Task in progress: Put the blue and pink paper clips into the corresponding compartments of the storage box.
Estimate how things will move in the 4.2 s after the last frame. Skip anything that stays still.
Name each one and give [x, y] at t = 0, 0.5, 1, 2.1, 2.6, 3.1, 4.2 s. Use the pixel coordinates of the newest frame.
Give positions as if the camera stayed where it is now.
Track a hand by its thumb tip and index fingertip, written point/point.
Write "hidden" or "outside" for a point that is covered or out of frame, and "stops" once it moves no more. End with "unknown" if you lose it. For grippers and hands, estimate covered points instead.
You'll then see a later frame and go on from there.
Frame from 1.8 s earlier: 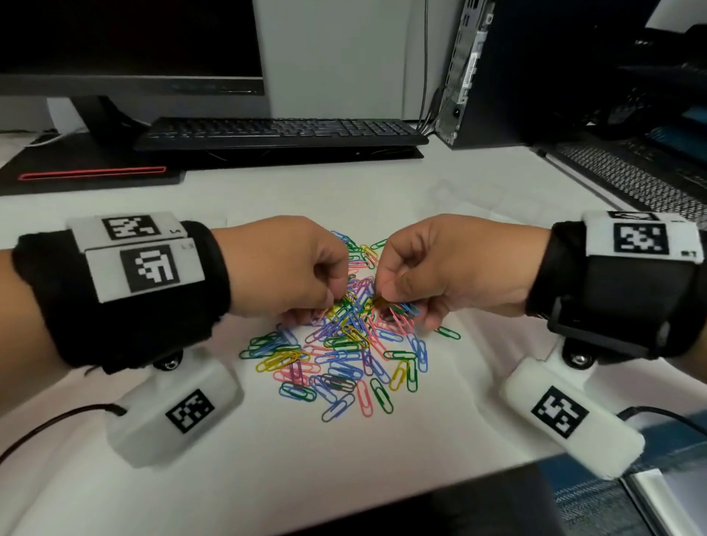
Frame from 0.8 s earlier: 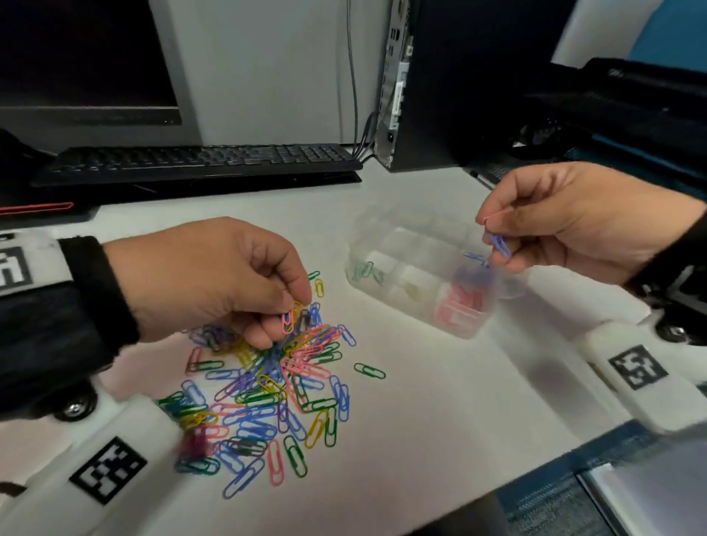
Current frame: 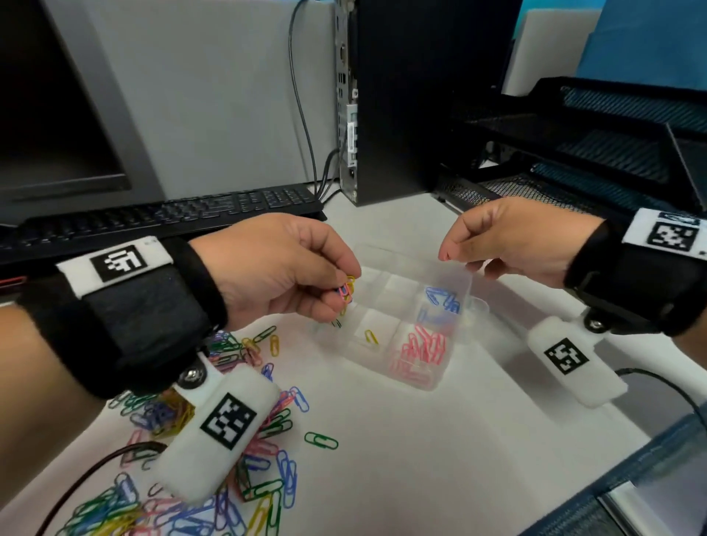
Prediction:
clear plastic storage box: [398, 318] [398, 318] [398, 318] [398, 318] [398, 318] [398, 318] [386, 354]
bunch of yellow, pink and blue paper clips: [347, 288] [390, 294] [428, 278] [387, 291] [405, 281] [385, 270] hidden
left hand: [336, 283]/[353, 278] [381, 289]/[396, 281] [419, 284]/[426, 270] [380, 292]/[384, 277] [396, 283]/[401, 271] [372, 272]/[380, 267] [387, 409]/[368, 394]
right hand: [449, 257]/[444, 261] [421, 284]/[412, 279] [422, 291]/[423, 275] [432, 290]/[420, 298] [404, 303]/[419, 305] [461, 270]/[455, 278] [464, 381]/[470, 390]

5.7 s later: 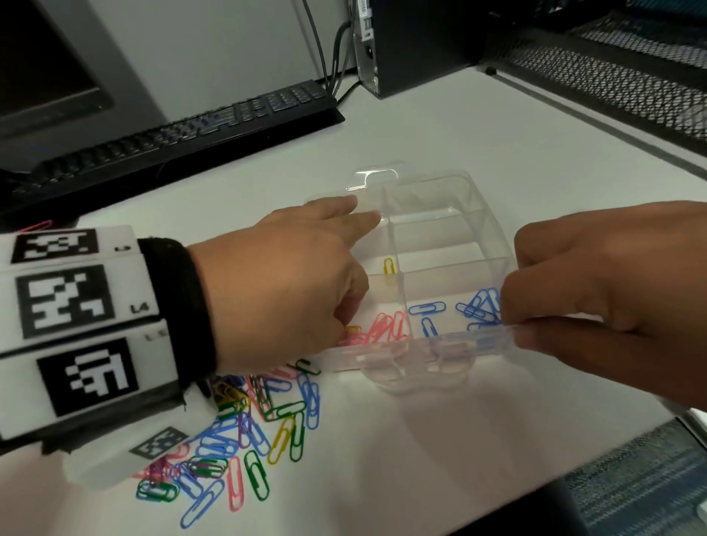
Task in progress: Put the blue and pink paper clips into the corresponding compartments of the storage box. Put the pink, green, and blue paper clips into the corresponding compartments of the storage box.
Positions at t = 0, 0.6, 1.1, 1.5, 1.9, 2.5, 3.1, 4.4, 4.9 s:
clear plastic storage box: [407, 274] [414, 273] [440, 252] [437, 265] stops
yellow paper clip: [352, 329] [360, 285] [394, 246] stops
bunch of mostly pink paper clips: hidden hidden hidden hidden hidden hidden [241, 300] [550, 133] [568, 147]
blue paper clip: hidden hidden hidden hidden hidden hidden [207, 294] [485, 208] hidden
green paper clip: hidden hidden hidden hidden hidden hidden hidden [563, 175] [581, 190]
left hand: [360, 325]/[345, 325] [367, 285]/[370, 278] [255, 235]/[264, 225] [241, 357]/[249, 315] [282, 348]/[282, 322] [232, 327]/[238, 328] [200, 283]/[205, 278] [459, 190]/[487, 174] [466, 181]/[509, 165]
right hand: [590, 329]/[616, 345] [546, 329]/[567, 345] [579, 272]/[562, 282] [381, 364]/[371, 349] [235, 393]/[235, 370] [267, 337]/[256, 341] [259, 320]/[235, 318] [548, 163]/[542, 149] [568, 174]/[563, 161]

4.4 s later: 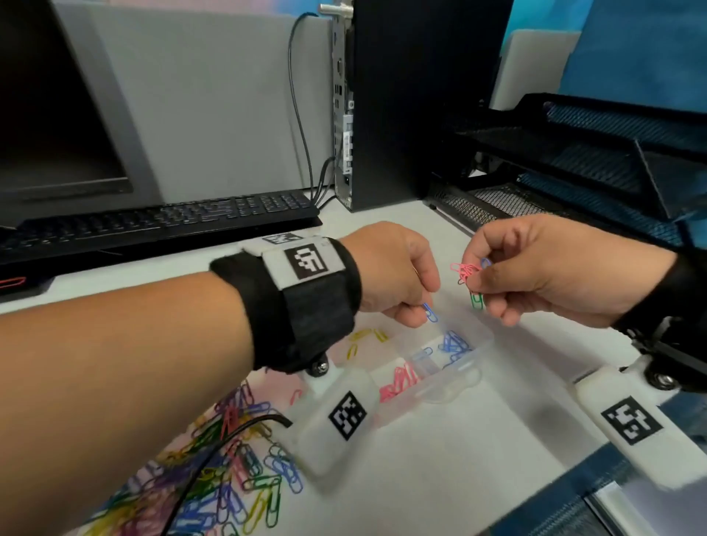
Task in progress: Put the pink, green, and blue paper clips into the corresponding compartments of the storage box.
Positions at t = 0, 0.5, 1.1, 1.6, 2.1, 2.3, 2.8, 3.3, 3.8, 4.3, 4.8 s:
bunch of mostly pink paper clips: [468, 273] [479, 281] [455, 291] [415, 297] [367, 236] [343, 229] [340, 243] [337, 240] [333, 243] [335, 251] [365, 242]
pink paper clip: hidden [418, 296] [385, 328] hidden hidden hidden hidden hidden hidden hidden hidden
green paper clip: [477, 300] [488, 310] [465, 318] [426, 329] [367, 273] [346, 254] [336, 259] [339, 258] [333, 261] [337, 269] [333, 310]
left hand: [413, 299]/[431, 291] [417, 293]/[445, 286] [379, 313]/[410, 312] [414, 333]/[410, 320] [366, 269]/[360, 246] [342, 262]/[337, 239] [330, 269]/[334, 251] [328, 267]/[334, 252] [325, 265]/[326, 254] [328, 274]/[326, 264] [323, 275]/[332, 278]
right hand: [468, 290]/[464, 282] [481, 297]/[477, 290] [455, 307]/[454, 300] [415, 313]/[412, 303] [363, 250]/[368, 242] [340, 243]/[344, 234] [340, 257]/[338, 245] [342, 252]/[339, 243] [338, 254]/[335, 249] [334, 254]/[335, 255] [372, 255]/[370, 254]

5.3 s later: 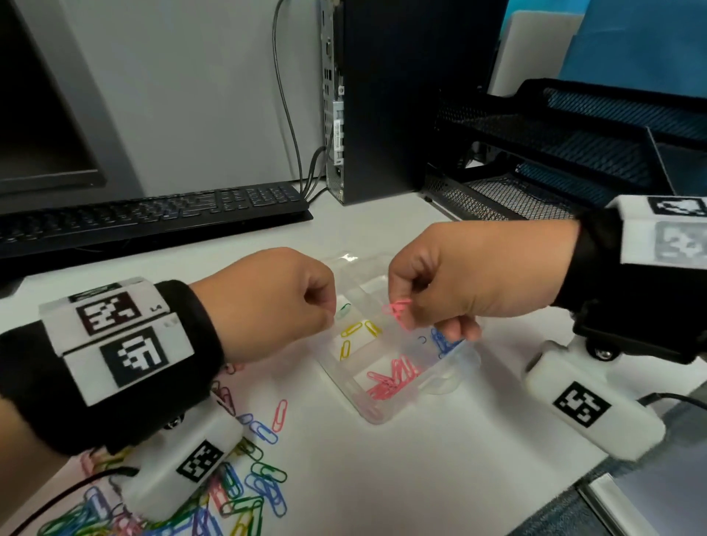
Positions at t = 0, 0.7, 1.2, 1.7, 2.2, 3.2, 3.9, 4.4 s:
bunch of mostly pink paper clips: [400, 308] [385, 324] [395, 325] [421, 319] [410, 300] [410, 314] hidden hidden
purple paper clip: hidden hidden hidden [422, 314] [411, 297] [404, 311] [398, 274] [405, 303]
blue paper clip: hidden hidden [434, 341] [448, 324] [436, 309] [422, 317] [475, 301] [452, 302]
left hand: [332, 313]/[330, 319] [369, 331]/[372, 323] [372, 320]/[382, 318] [371, 321]/[381, 322] [391, 301]/[390, 280] [392, 314]/[384, 306] [380, 286]/[383, 279] [357, 313]/[359, 303]
right hand: [407, 319]/[408, 321] [389, 345]/[381, 341] [398, 343]/[386, 340] [417, 319]/[399, 317] [409, 297]/[393, 291] [395, 306]/[386, 288] [460, 292]/[425, 265] [456, 284]/[423, 268]

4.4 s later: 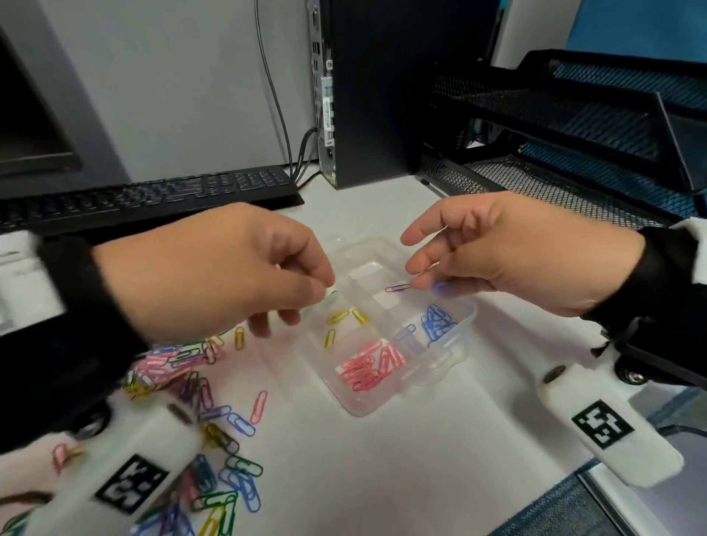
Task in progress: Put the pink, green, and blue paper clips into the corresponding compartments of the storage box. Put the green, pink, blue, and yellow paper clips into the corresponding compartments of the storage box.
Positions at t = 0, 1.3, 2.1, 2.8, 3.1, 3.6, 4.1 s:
bunch of multicolored paper clips: hidden hidden [143, 432] [145, 346] [206, 327] [198, 314] [329, 273]
green paper clip: hidden hidden hidden [110, 295] [185, 286] [197, 265] [304, 229]
left hand: [335, 300]/[338, 289] outside/[101, 478] [61, 436]/[78, 420] [113, 307]/[190, 339] [188, 325]/[209, 330] [204, 268]/[201, 287] [293, 235]/[298, 240]
right hand: [446, 269]/[410, 252] outside/[136, 461] [137, 447]/[140, 441] [122, 334]/[121, 331] [191, 319]/[190, 307] [194, 302]/[183, 283] [326, 261]/[322, 255]

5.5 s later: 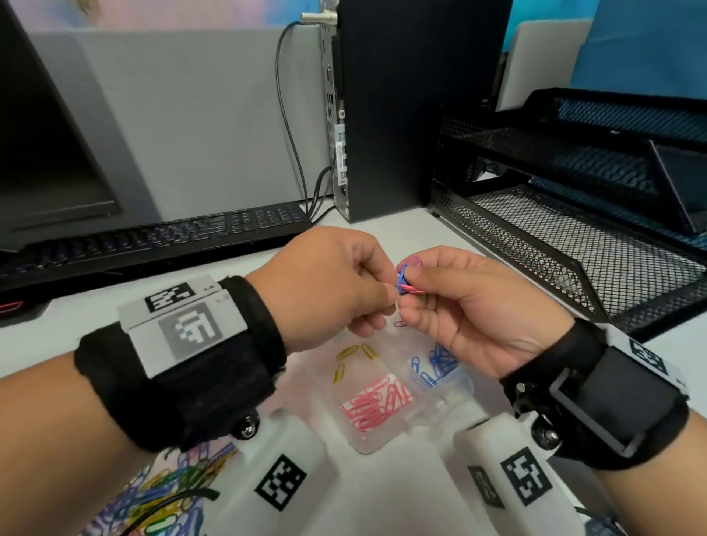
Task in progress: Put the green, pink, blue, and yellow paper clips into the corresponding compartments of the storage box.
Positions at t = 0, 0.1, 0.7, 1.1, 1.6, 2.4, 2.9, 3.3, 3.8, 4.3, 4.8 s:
bunch of multicolored paper clips: [407, 282] [423, 281] [446, 284] [439, 285] [433, 290] [448, 286] [386, 270] [350, 259] [359, 281] [378, 291] [398, 301]
purple paper clip: hidden hidden [409, 277] [413, 328] [413, 328] [413, 328] [413, 328] hidden hidden hidden hidden
green paper clip: hidden hidden [433, 296] [426, 298] [419, 303] hidden hidden hidden hidden hidden hidden
green paper clip: hidden hidden hidden hidden hidden hidden [378, 281] [313, 286] hidden hidden hidden
left hand: [391, 296]/[390, 293] [401, 291]/[403, 290] [385, 277]/[403, 271] [402, 275]/[406, 278] [412, 295]/[417, 298] [433, 298]/[437, 292] [362, 292]/[372, 277] [299, 292]/[311, 283] [375, 293]/[356, 277] [381, 276]/[374, 281] [341, 300]/[342, 300]
right hand: [406, 272]/[400, 269] [424, 271]/[417, 268] [443, 272]/[443, 269] [436, 275]/[438, 272] [431, 277]/[426, 275] [446, 273]/[442, 269] [386, 257]/[384, 255] [349, 250]/[345, 246] [357, 269]/[353, 266] [371, 264]/[356, 260] [388, 281]/[381, 283]

